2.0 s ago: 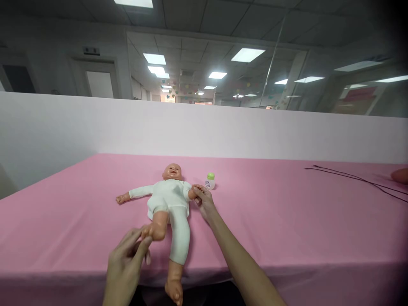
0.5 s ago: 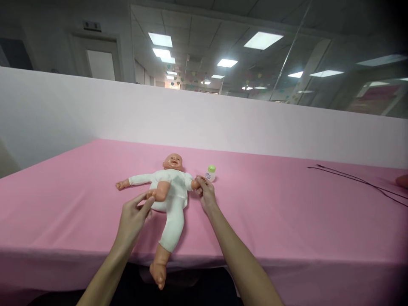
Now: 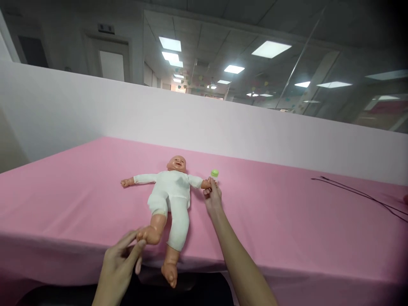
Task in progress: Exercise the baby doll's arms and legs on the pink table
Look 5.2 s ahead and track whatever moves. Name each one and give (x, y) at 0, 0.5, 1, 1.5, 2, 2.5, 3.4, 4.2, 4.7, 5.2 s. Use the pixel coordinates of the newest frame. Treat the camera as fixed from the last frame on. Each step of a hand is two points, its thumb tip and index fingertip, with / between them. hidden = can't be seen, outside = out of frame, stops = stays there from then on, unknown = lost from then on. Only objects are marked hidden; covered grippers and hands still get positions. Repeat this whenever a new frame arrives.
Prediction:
baby doll in white onesie: (172, 190) (173, 191) (169, 191) (170, 190) (168, 192) (168, 191) (168, 192) (165, 190) (165, 200) (168, 199)
left hand: (148, 236)/(149, 230) (161, 187)/(163, 189) (146, 232)/(149, 225) (152, 202)/(155, 200) (137, 268)/(140, 256) (137, 185)/(135, 178) (137, 173)/(133, 172) (150, 167)/(151, 173) (163, 173)/(159, 177) (143, 167)/(145, 175)
right hand: (210, 177)/(210, 182) (204, 180)/(204, 183) (206, 178)/(205, 181) (211, 180)/(213, 187) (213, 187)/(218, 185) (191, 215)/(192, 208) (190, 258)/(196, 236) (185, 219)/(186, 205) (186, 245)/(188, 229) (203, 278)/(198, 263)

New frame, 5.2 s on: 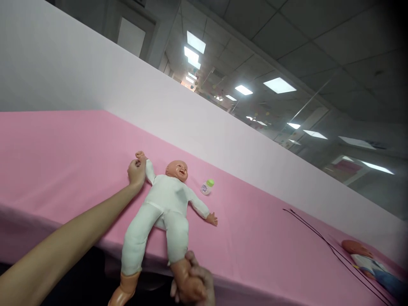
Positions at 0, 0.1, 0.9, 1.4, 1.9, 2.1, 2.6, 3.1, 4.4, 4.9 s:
left hand: (145, 157)/(144, 166) (145, 157)/(144, 166) (144, 157)/(143, 167) (171, 179)/(165, 180) (161, 164)/(158, 172) (162, 165)/(159, 172) (149, 156)/(146, 164) (164, 169)/(160, 169) (134, 162)/(129, 154) (133, 165)/(140, 161)
right hand: (194, 290)/(185, 271) outside/(184, 287) (168, 293)/(168, 261) (183, 215)/(177, 203) (190, 245)/(183, 227) (206, 245)/(197, 227) outside/(185, 282) (197, 232)/(190, 216) unknown

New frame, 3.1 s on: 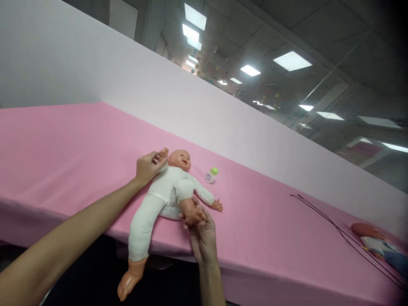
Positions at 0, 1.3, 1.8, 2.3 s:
left hand: (165, 157)/(161, 159) (134, 152)/(129, 144) (134, 155)/(140, 151) (163, 161)/(166, 158)

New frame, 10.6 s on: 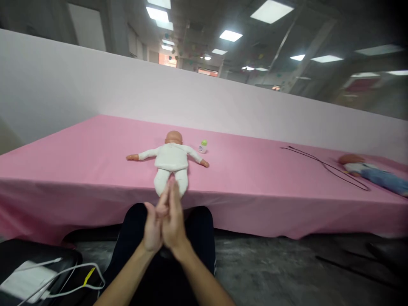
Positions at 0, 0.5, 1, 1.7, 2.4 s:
right hand: (164, 211)/(173, 182) (139, 254)/(155, 200) (166, 210)/(164, 183) (177, 151)/(177, 148) (179, 154)/(179, 155)

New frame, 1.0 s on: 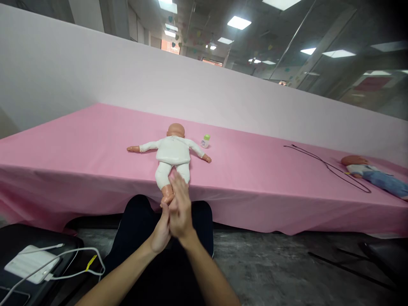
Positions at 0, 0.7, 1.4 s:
left hand: (163, 197)/(183, 185) (173, 144)/(171, 144) (172, 146)/(173, 147)
right hand: (168, 204)/(166, 176) (180, 144)/(180, 140) (181, 147)/(181, 148)

